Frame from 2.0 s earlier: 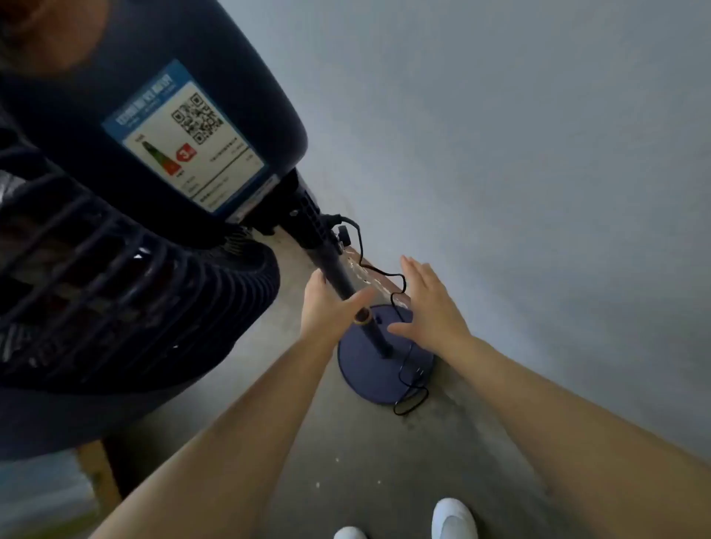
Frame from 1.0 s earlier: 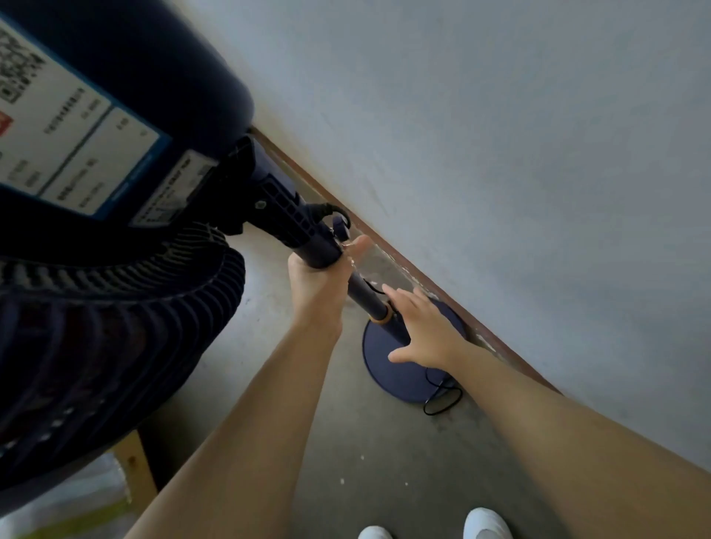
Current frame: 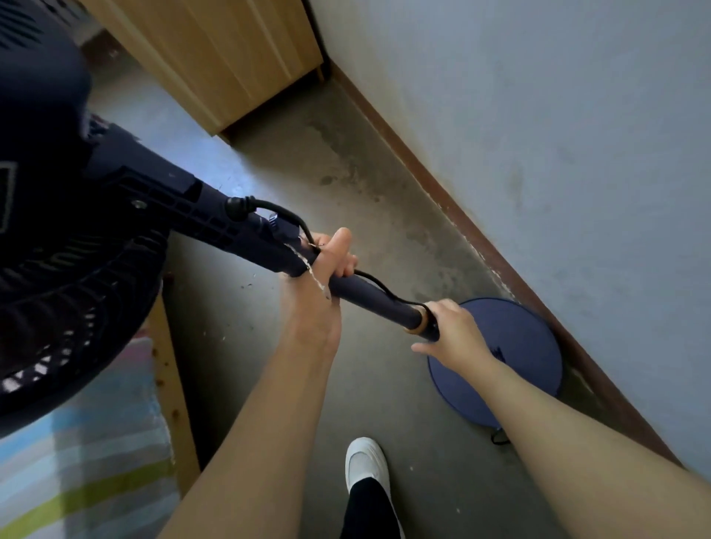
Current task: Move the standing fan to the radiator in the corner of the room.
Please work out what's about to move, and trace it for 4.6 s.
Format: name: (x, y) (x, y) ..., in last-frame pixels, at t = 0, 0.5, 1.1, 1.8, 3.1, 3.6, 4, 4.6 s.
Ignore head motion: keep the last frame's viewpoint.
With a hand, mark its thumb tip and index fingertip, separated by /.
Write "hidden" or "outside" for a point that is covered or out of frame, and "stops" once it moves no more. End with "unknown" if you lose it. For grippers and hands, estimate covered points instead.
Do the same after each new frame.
blue standing fan: (233, 228) (162, 260) outside outside outside outside outside outside
black power cord: (394, 296) (234, 299) hidden hidden hidden outside outside outside
silver twist tie: (309, 268) (220, 297) outside hidden outside outside outside outside
left hand: (346, 239)/(326, 259) (266, 256)/(245, 276) (5, 191)/outside unknown
right hand: (410, 346)/(416, 305) (376, 341)/(370, 335) (287, 343)/(271, 338) outside outside outside outside outside

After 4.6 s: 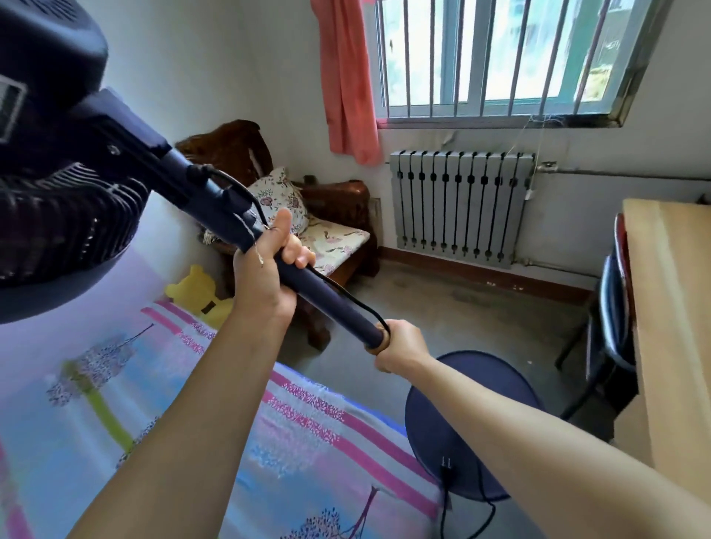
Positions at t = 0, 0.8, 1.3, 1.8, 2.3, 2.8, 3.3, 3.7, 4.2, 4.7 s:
blue standing fan: (206, 206) (361, 140) (384, 133) (392, 133) (395, 152) (394, 174) (400, 191) (402, 201) (403, 205) (403, 209)
black power cord: (369, 311) (427, 223) (435, 201) (437, 201) (448, 238) (433, 245) (426, 259) (423, 262) (418, 264) (416, 265)
silver twist tie: (251, 236) (431, 124) (444, 104) (435, 110) (443, 119) (432, 148) (439, 169) (439, 180) (437, 183) (436, 187)
left hand: (289, 211)/(281, 234) (416, 141)/(410, 151) (431, 129)/(426, 134) (431, 135)/(424, 136) (429, 155)/(423, 156) (424, 181)/(418, 178) (430, 199)/(424, 198) (430, 208)/(425, 207) (431, 212)/(426, 210) (431, 216)/(426, 215)
right hand: (378, 359)/(371, 346) (436, 249)/(430, 239) (443, 214)/(437, 211) (434, 209)/(435, 204) (437, 209)/(435, 207) (428, 217)/(428, 215) (425, 234)/(426, 231) (423, 239)/(421, 235) (421, 243)/(420, 240) (425, 246)/(421, 241)

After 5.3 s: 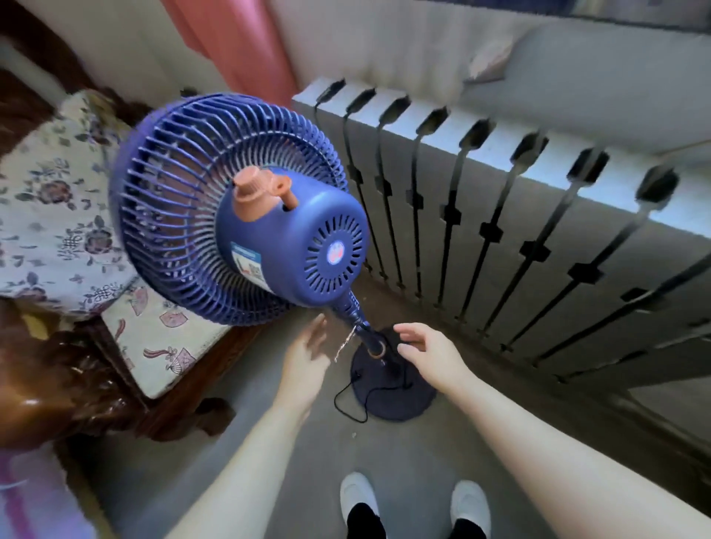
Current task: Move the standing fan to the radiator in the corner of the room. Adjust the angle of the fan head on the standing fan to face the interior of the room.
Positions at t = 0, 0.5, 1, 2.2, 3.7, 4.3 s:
blue standing fan: (317, 272) (317, 272) (309, 273) (300, 279) (320, 280) (309, 283)
left hand: (323, 362)/(325, 316) (255, 372)/(278, 328) (254, 302)/(256, 288) (272, 218)/(305, 260) (336, 170)/(346, 110) (318, 232)/(345, 185)
right hand: (402, 348)/(394, 327) (373, 238)/(361, 248) (320, 182)/(336, 196) (312, 187)/(324, 197) (365, 215)/(363, 241) (323, 183)/(352, 218)

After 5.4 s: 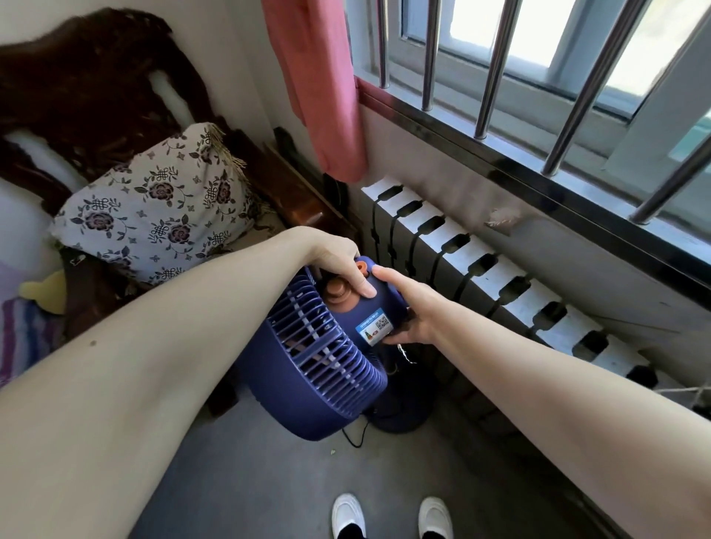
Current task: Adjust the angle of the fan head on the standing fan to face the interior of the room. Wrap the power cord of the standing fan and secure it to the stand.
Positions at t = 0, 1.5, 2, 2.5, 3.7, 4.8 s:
blue standing fan: (350, 350) (386, 351) stops
black power cord: (355, 436) (355, 436) (355, 436) (355, 436) (384, 412) (377, 413)
left hand: (375, 296)/(361, 282) (437, 304)/(431, 282) (458, 402)/(474, 399) (405, 455)/(420, 444) (372, 407)/(371, 403) (366, 396)/(362, 392)
right hand: (368, 271)/(383, 289) (470, 314)/(449, 312) (500, 367)/(472, 373) (499, 442)/(474, 446) (396, 406)/(395, 399) (380, 424)/(377, 427)

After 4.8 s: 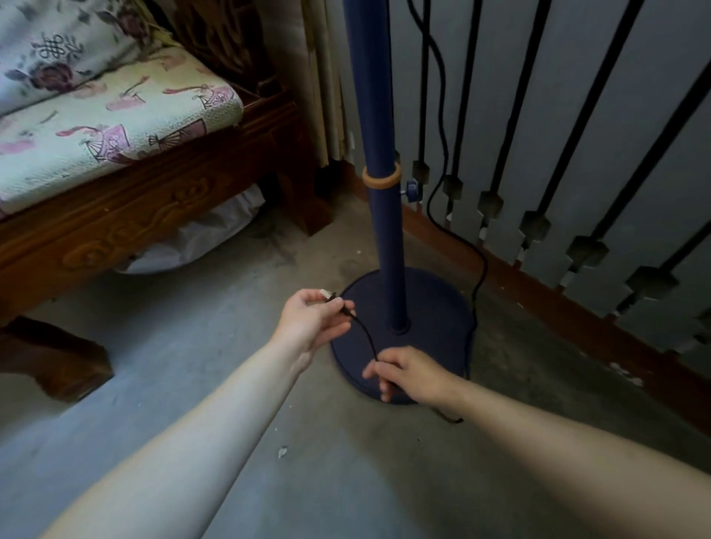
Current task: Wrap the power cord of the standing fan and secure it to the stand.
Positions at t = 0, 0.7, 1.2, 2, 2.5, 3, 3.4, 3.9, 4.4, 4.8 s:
black power cord: (367, 336) (412, 341) (441, 370) (435, 395) (441, 389) (407, 379) (413, 379) (452, 416) (422, 364) (376, 298)
left hand: (340, 301)/(329, 295) (355, 313)/(362, 330) (415, 328)/(426, 325) (407, 351)/(377, 353) (402, 349)/(398, 375) (364, 314)/(373, 338) (380, 310)/(383, 323) (437, 360)/(417, 332) (399, 331)/(399, 349) (375, 268)/(382, 284)
right hand: (374, 364)/(368, 373) (433, 333)/(423, 347) (419, 343)/(419, 358) (444, 337)/(450, 358) (417, 333)/(422, 350) (463, 342)/(461, 346) (433, 365)/(439, 367) (442, 333)/(441, 337) (450, 284)/(437, 276) (426, 265)/(419, 260)

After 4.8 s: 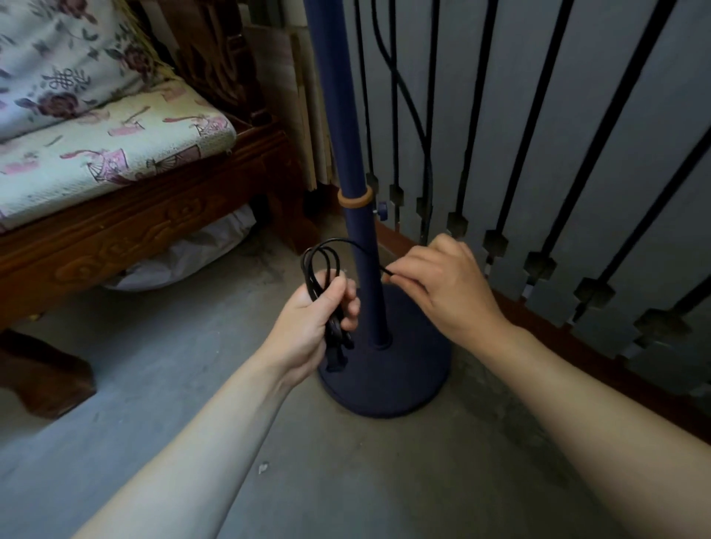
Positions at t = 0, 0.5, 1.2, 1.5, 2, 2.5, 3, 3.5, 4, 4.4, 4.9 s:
black power cord: (328, 289) (336, 236) (322, 209) (361, 180) (384, 180) (356, 148) (440, 7) outside outside outside outside
left hand: (347, 277)/(352, 291) (371, 233)/(364, 218) (341, 190)/(340, 210) (374, 173)/(398, 179) (401, 163)/(416, 166) (381, 166)/(363, 175) (430, 16)/(435, 3) outside outside outside outside
right hand: (392, 275)/(388, 271) (386, 249)/(387, 255) (430, 169)/(412, 136) (421, 142)/(403, 134) (395, 145)/(392, 135) (388, 44)/(399, 31) outside outside outside outside outside

